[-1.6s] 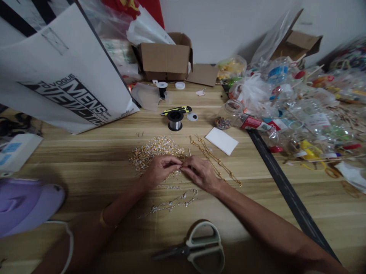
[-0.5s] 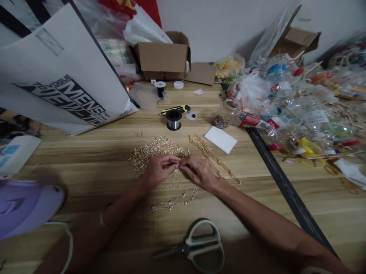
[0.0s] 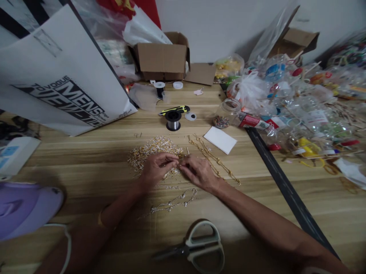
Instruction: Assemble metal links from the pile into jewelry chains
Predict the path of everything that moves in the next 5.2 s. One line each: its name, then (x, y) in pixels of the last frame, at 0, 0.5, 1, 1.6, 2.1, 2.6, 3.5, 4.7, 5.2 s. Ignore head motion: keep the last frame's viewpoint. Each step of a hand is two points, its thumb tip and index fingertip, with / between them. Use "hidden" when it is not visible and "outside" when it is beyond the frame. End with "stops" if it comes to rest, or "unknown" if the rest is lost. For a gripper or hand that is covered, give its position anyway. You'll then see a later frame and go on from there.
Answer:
right hand: (182, 168)/(181, 167) (180, 171)/(183, 164) (180, 172)/(179, 167) (182, 170)/(178, 167) (183, 167)/(179, 166) (190, 158)/(189, 161) (184, 168)/(184, 169) stops

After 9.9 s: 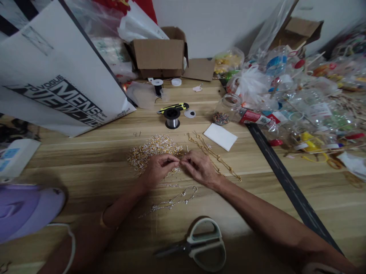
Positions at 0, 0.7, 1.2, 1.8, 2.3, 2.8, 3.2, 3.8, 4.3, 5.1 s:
small metal link chain piece: (180, 161) (180, 159) (194, 148) (201, 143) (200, 143) (197, 145) (193, 149) (191, 150) (194, 147) (186, 160)
tiny metal link: hidden hidden hidden hidden (183, 135) (180, 143) (175, 148) (170, 150) (168, 151) (175, 159)
left hand: (179, 164)/(180, 164) (179, 162)/(179, 164) (180, 145)/(180, 146) (186, 135)/(184, 136) (185, 135)/(183, 137) (179, 143)/(181, 145) (177, 150)/(174, 149) (170, 153)/(170, 152) (168, 152)/(168, 154) (175, 162)/(175, 161)
right hand: (183, 163)/(182, 164) (184, 163)/(182, 164) (196, 149)/(194, 152) (203, 142)/(202, 145) (201, 143)/(200, 146) (199, 145)/(198, 149) (194, 150)/(194, 152) (192, 152)/(192, 155) (196, 148)/(196, 151) (188, 163)/(188, 165)

